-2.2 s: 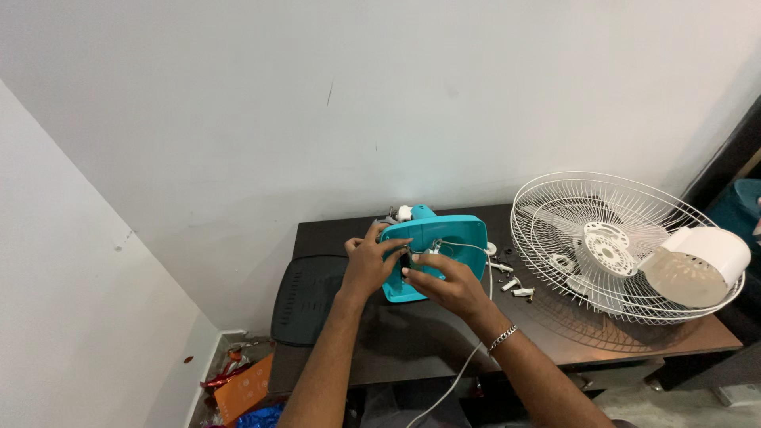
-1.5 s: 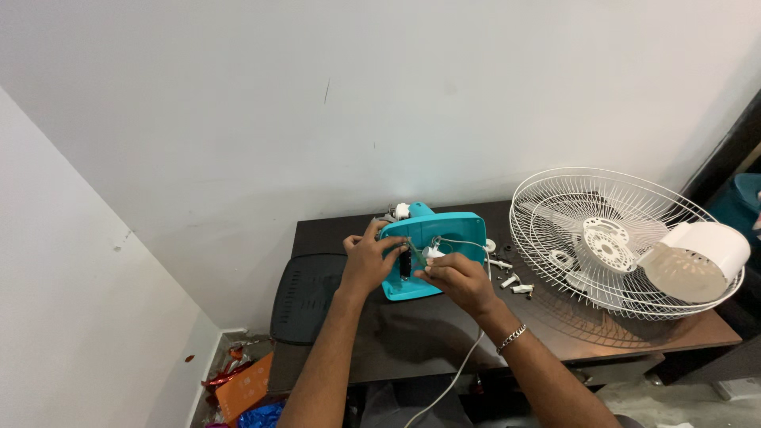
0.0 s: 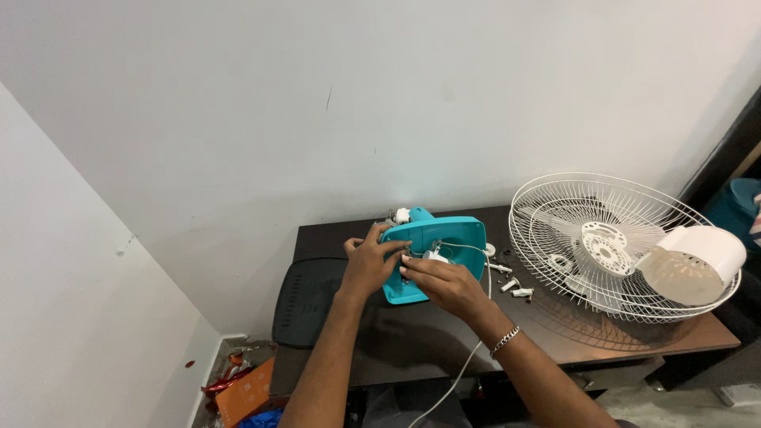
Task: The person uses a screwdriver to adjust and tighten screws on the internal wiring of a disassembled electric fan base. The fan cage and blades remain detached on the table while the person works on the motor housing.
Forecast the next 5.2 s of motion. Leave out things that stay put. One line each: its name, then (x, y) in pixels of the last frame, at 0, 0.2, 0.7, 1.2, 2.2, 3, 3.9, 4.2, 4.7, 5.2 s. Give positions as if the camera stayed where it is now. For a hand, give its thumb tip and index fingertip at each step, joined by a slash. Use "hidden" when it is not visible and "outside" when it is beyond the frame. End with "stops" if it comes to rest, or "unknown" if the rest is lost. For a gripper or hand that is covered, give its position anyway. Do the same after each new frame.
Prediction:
green-handled screwdriver: (411, 257) (412, 259) (414, 262) (423, 261) (430, 294) (422, 302) (428, 302) (444, 282) (466, 271) (454, 273)
small metal screw: hidden hidden hidden hidden (408, 247) (405, 241) (351, 260) hidden hidden hidden
left hand: (403, 255)/(408, 247) (403, 255)/(408, 247) (404, 255)/(409, 249) (404, 253)/(403, 249) (401, 251)/(406, 250) (406, 247)/(403, 241) (350, 265)/(350, 254) (389, 248)/(388, 230) (432, 255)/(432, 243) (433, 257)/(430, 247)
right hand: (411, 281)/(404, 272) (414, 285)/(407, 277) (420, 281)/(410, 274) (431, 271)/(433, 256) (423, 301)/(419, 289) (421, 307)/(420, 300) (422, 309)/(423, 297) (439, 286)/(439, 282) (457, 268)/(466, 268) (445, 271)/(450, 265)

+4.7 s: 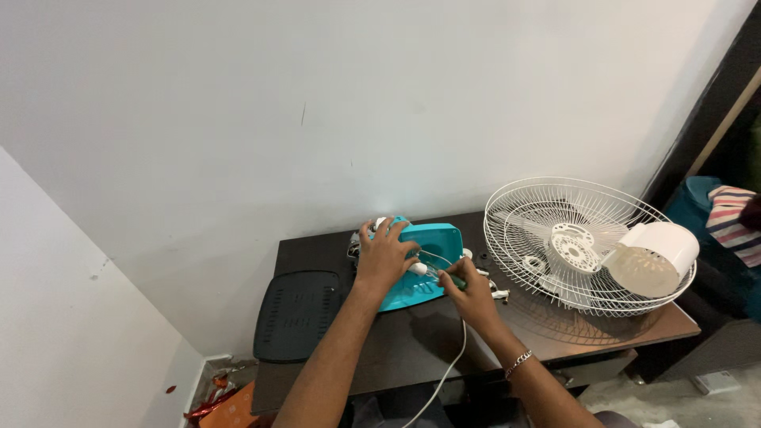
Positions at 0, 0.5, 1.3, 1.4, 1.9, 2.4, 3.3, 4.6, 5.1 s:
green-handled screwdriver: (449, 277) (438, 279) (438, 276) (438, 277) (428, 269) (435, 272) (425, 262) (425, 258) (430, 263)
right hand: (441, 275)/(450, 273) (429, 277)/(434, 271) (429, 271)/(436, 271) (428, 275)/(436, 272) (423, 275)/(434, 268) (437, 266)/(438, 284) (425, 271)/(431, 267) (426, 264)/(437, 266) (426, 268)/(439, 263)

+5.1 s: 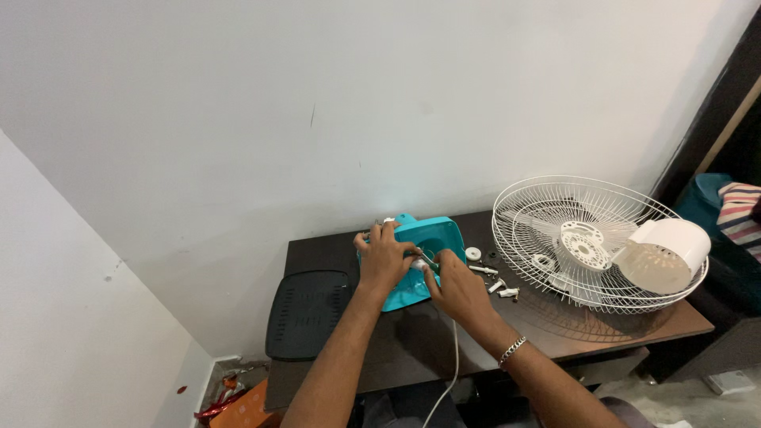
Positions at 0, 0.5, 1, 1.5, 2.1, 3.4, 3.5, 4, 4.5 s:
green-handled screwdriver: (430, 263) (425, 257) (427, 267) (426, 268) (432, 267) (430, 266) (432, 269) (448, 269) (438, 267)
right hand: (427, 268)/(439, 262) (428, 270)/(427, 257) (428, 284)/(426, 277) (431, 288)/(425, 278) (432, 276)/(432, 265) (429, 281)/(425, 274) (430, 277)/(431, 265) (439, 274)/(439, 261) (422, 276)/(433, 257)

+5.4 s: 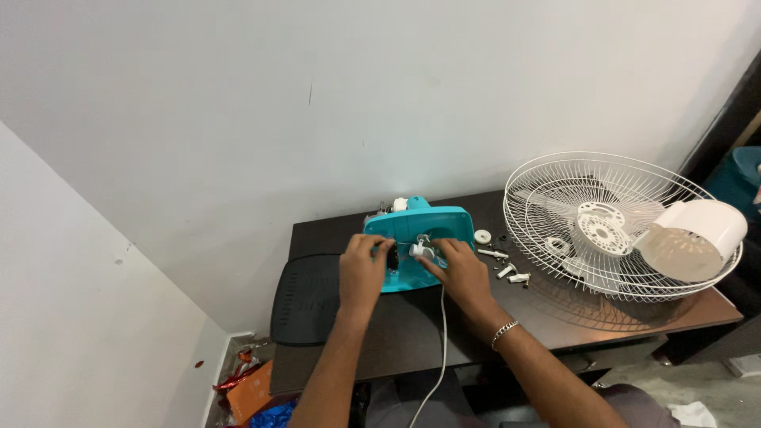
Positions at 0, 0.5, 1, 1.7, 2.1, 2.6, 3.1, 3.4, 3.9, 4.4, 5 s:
teal fan base with motor and wiring: (420, 247) (420, 247) (420, 247) (426, 245) (439, 243) (434, 243) stops
green-handled screwdriver: (436, 250) (437, 253) (451, 257) (428, 292) (431, 295) (430, 291) (429, 291) (429, 291) (430, 291) (427, 278) (424, 274)
small metal screw: (392, 241) (350, 274) stops
left hand: (390, 244)/(383, 245) (349, 277)/(346, 273) (346, 260)/(340, 249) (399, 265)/(388, 256) (416, 263)/(394, 249) stops
right hand: (421, 260)/(433, 244) (425, 257)/(434, 250) (441, 256)/(443, 250) (430, 298)/(427, 288) (434, 287)/(422, 294) (434, 289)/(421, 294) (434, 287)/(420, 293) (434, 286)/(420, 292) (434, 285)/(418, 290) (429, 276)/(419, 287) (429, 276)/(433, 283)

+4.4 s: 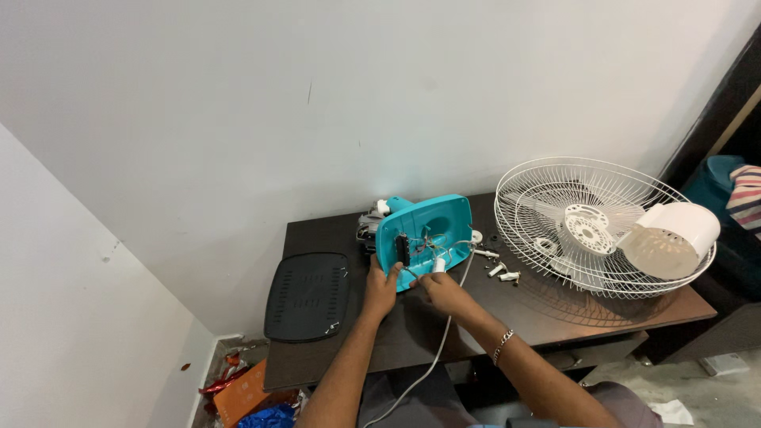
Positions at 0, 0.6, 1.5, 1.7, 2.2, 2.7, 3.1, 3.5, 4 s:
right hand: (419, 275)/(409, 286) (419, 274)/(423, 281) (418, 275)/(417, 283) (422, 283)/(429, 285) (419, 280)/(426, 286) (424, 276)/(426, 277) (422, 274)/(413, 285) (416, 277)/(402, 290) (413, 278)/(398, 285)

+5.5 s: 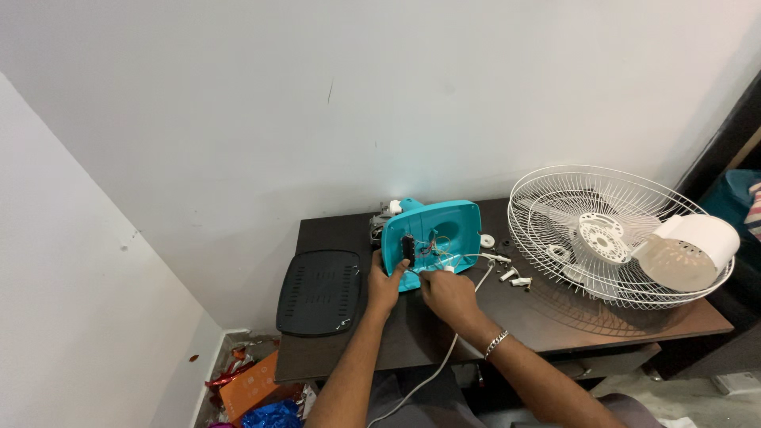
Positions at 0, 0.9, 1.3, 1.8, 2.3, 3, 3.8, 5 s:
green-handled screwdriver: (419, 273) (415, 268) (416, 269) (420, 280) (416, 279) (408, 286) stops
left hand: (408, 259)/(392, 249) (414, 272)/(405, 263) (413, 273)/(411, 268) (408, 270)/(408, 268) (408, 270)/(406, 266) (402, 276)/(394, 271) stops
right hand: (422, 281)/(424, 280) (422, 278)/(420, 269) (426, 277)/(422, 270) (417, 289)/(419, 274) (416, 296)/(416, 284) (409, 309)/(406, 295) stops

